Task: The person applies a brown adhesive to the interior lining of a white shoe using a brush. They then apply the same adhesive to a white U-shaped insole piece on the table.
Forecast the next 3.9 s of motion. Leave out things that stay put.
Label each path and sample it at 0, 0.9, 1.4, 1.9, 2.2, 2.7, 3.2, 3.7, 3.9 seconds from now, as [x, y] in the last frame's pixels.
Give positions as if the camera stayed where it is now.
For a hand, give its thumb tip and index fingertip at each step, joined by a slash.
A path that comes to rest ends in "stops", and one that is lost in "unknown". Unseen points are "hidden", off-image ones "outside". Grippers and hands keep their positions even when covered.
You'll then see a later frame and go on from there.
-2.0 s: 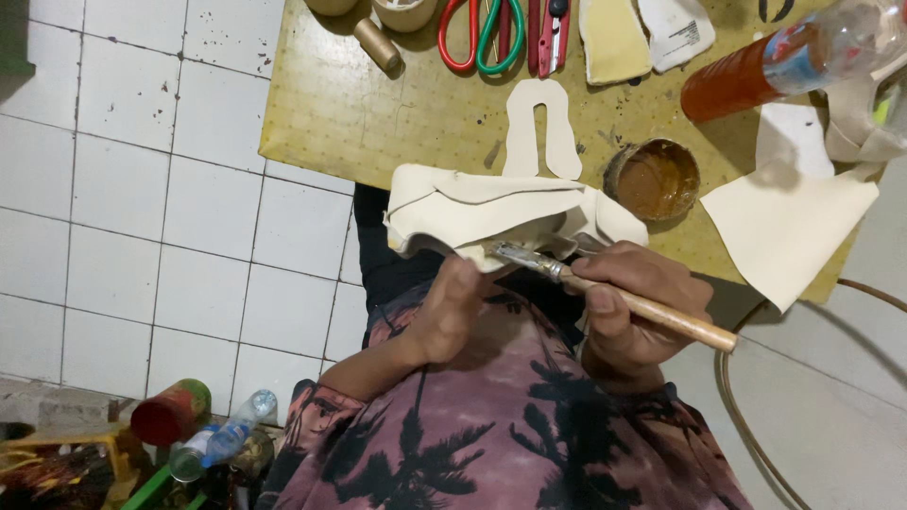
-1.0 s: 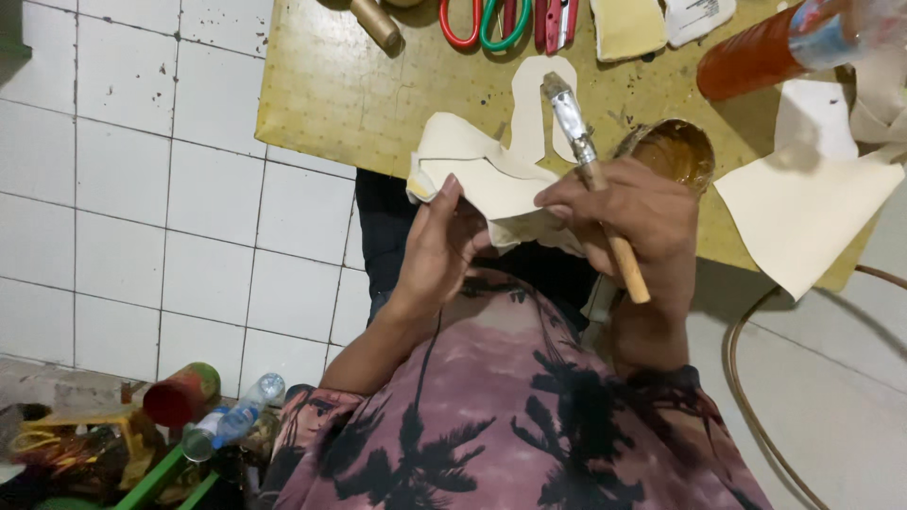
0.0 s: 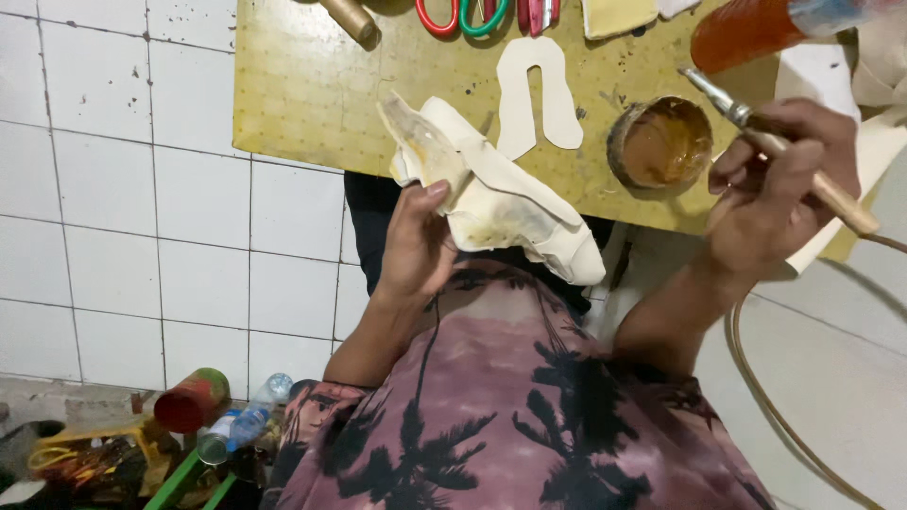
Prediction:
white shoe: [493, 191] [493, 206] [495, 212] [496, 214] [497, 215] [500, 218] stops
wooden-handled glue brush: [777, 149] [811, 206] [723, 304] [675, 323] [669, 323] [716, 314] [676, 312] [692, 324] [680, 311]
left hand: [445, 198]/[438, 201] [457, 236]/[481, 194] [475, 253]/[475, 189] [473, 257]/[490, 202] [491, 261]/[476, 235] [484, 264]/[472, 236] [473, 251]/[495, 198] [476, 254]/[500, 202] [479, 259]/[511, 215]
right hand: [797, 157]/[764, 121] [844, 205]/[801, 211] [727, 321]/[712, 291] [642, 317]/[648, 304] [629, 319]/[636, 299] [683, 317]/[668, 304] [626, 328]/[630, 309] [621, 328]/[632, 313] [610, 321]/[624, 302]

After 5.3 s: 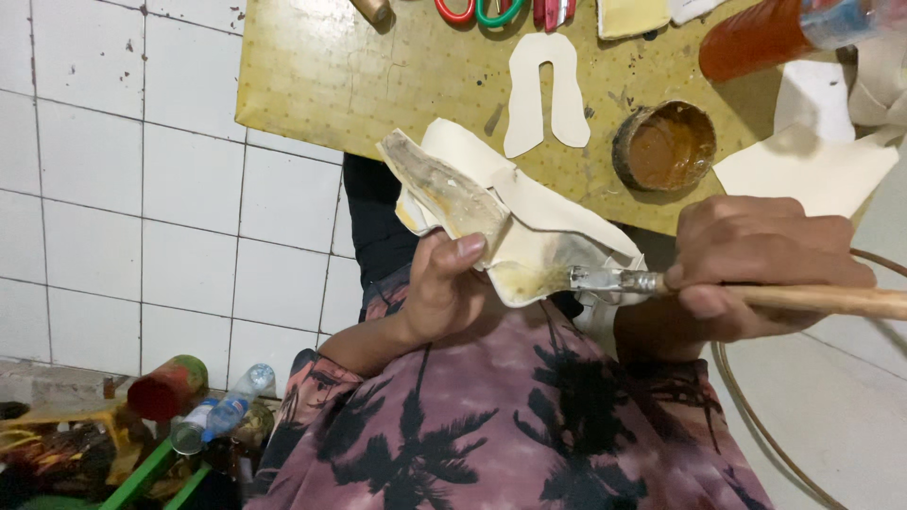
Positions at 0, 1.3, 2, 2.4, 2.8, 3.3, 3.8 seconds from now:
white shoe: [510, 218] [514, 231] stops
wooden-handled glue brush: [730, 292] [698, 282] [726, 279] [723, 273] [702, 291] [729, 288] [673, 287]
left hand: [482, 248]/[513, 217] [479, 242]/[520, 218] [463, 239]/[504, 189] [455, 228]/[499, 174] [457, 222]/[500, 174] [454, 230]/[497, 177] [451, 232]/[500, 185]
right hand: [674, 299]/[675, 283] [647, 311]/[630, 299] [697, 304]/[671, 297] [686, 293]/[667, 284] [636, 303]/[617, 299] [677, 305]/[653, 302] [628, 305]/[617, 300]

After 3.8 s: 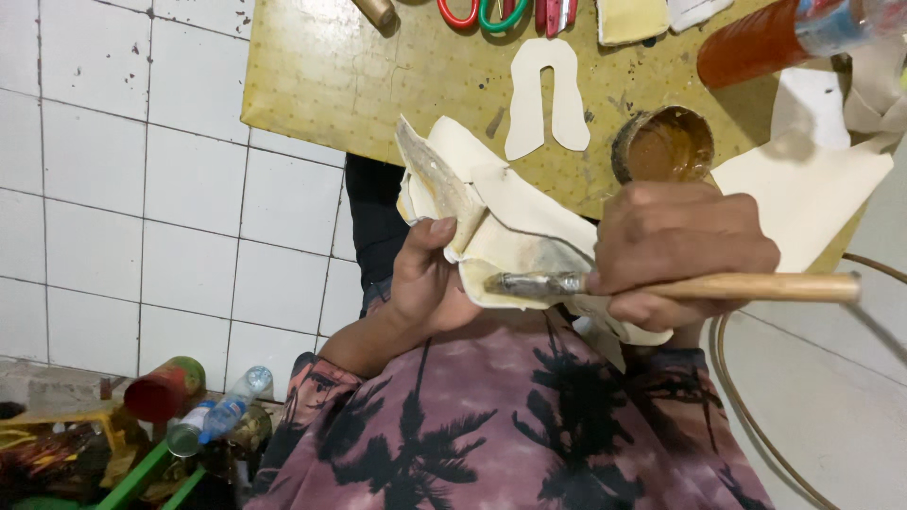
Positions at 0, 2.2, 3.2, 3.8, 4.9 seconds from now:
white shoe: [517, 237] hidden outside stops
wooden-handled glue brush: [670, 285] [754, 282] [686, 195] [734, 179] [746, 198]
white U-shaped insole piece: [547, 96] [547, 96] [550, 118] [528, 85] [533, 121]
round cup of brown adhesive: [663, 150] [663, 150] [663, 150] [695, 151] [696, 147]
right hand: [626, 302]/[616, 298] [759, 283]/[742, 280] [640, 202]/[687, 181] [657, 189]/[741, 172] [741, 187]/[728, 182]

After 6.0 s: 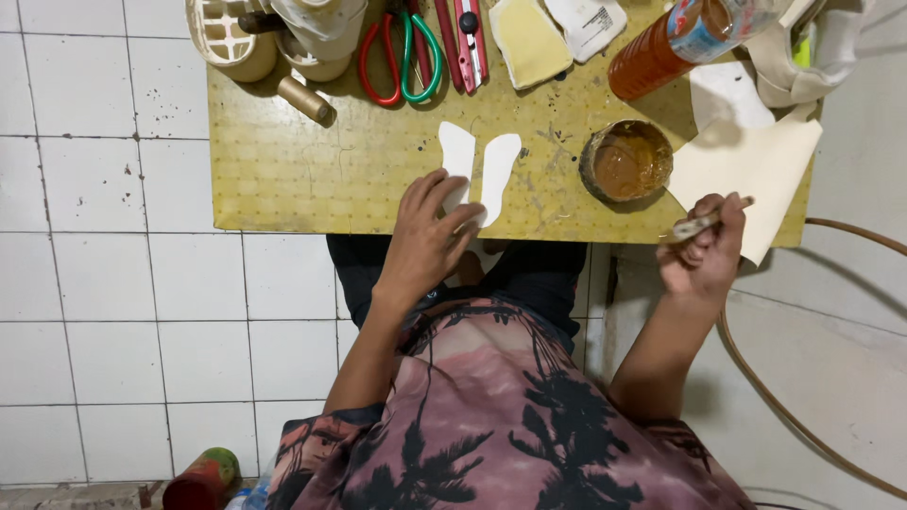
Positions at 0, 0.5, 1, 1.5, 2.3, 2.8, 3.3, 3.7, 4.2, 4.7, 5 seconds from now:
wooden-handled glue brush: [704, 221] [568, 168] [555, 172] [578, 187] [680, 191] [703, 204] [586, 174] [563, 179] [567, 160] [552, 179] [546, 173]
right hand: [727, 204]/[707, 225] [557, 168]/[553, 169] [541, 169]/[539, 174] [560, 189]/[562, 191] [671, 183]/[668, 183] [714, 189]/[697, 211] [588, 172]/[580, 171] [551, 180]/[548, 180] [552, 165]/[550, 165] [532, 182]/[536, 183] [532, 174]/[530, 172]

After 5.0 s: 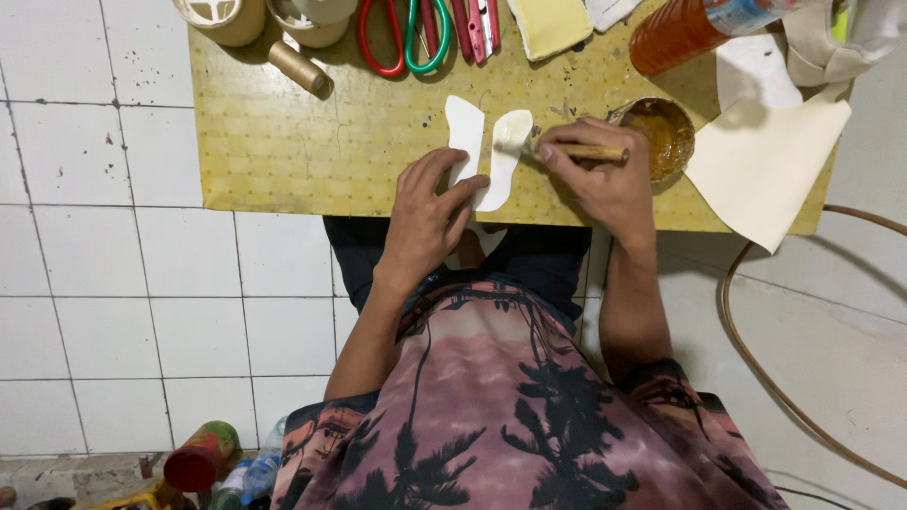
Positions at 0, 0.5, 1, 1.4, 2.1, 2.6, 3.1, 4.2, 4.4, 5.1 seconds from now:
wooden-handled glue brush: [561, 150] [573, 152] [588, 129] [595, 142] [572, 178] [569, 168] [563, 152] [574, 144] [615, 139] [689, 181]
white U-shaped insole piece: [488, 154] [488, 154] [488, 154] [488, 154] [488, 154] [488, 154] [488, 154] [488, 154] [488, 154] [509, 163]
right hand: [546, 151]/[544, 149] [549, 161]/[550, 159] [569, 134]/[568, 131] [573, 142]/[573, 147] [551, 183]/[548, 182] [550, 179]/[546, 173] [548, 161]/[545, 154] [562, 143]/[558, 137] [597, 137]/[595, 132] [673, 164]/[667, 164]

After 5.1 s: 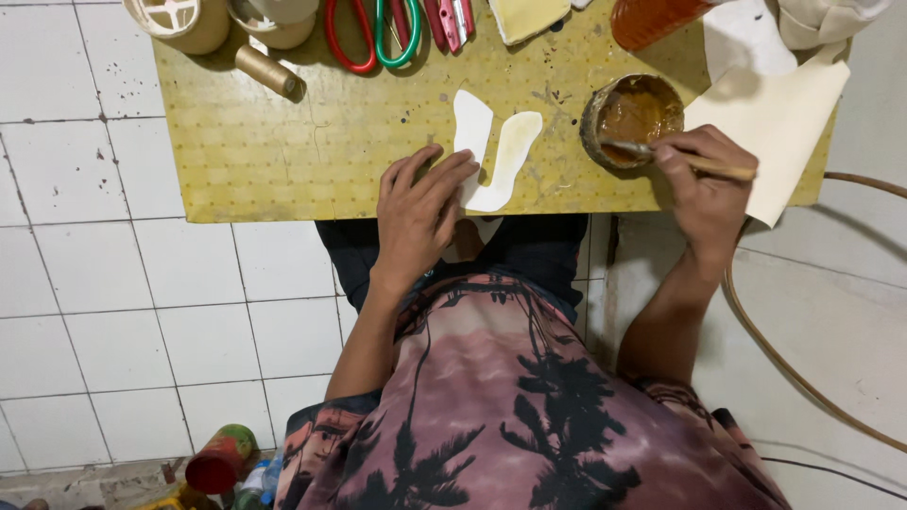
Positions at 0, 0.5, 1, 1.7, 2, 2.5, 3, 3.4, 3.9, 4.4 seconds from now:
wooden-handled glue brush: [680, 159] [745, 153] [597, 137] [547, 134] [545, 128] [551, 111] [533, 139] [697, 127] [684, 166] [663, 186]
left hand: [458, 196]/[476, 170] [447, 190]/[452, 168] [452, 165]/[458, 150] [453, 169]/[460, 152] [453, 168]/[460, 153] [452, 168]/[454, 152] [452, 171]/[453, 153] [450, 170]/[454, 154] [450, 168]/[454, 150] [448, 162]/[455, 141]
right hand: [663, 143]/[657, 142] [761, 136]/[729, 156] [604, 134]/[592, 130] [533, 133]/[531, 133] [524, 132]/[527, 134] [537, 115]/[534, 112] [523, 140]/[518, 139] [687, 124]/[688, 125] [684, 150]/[675, 156] [669, 166]/[656, 183]

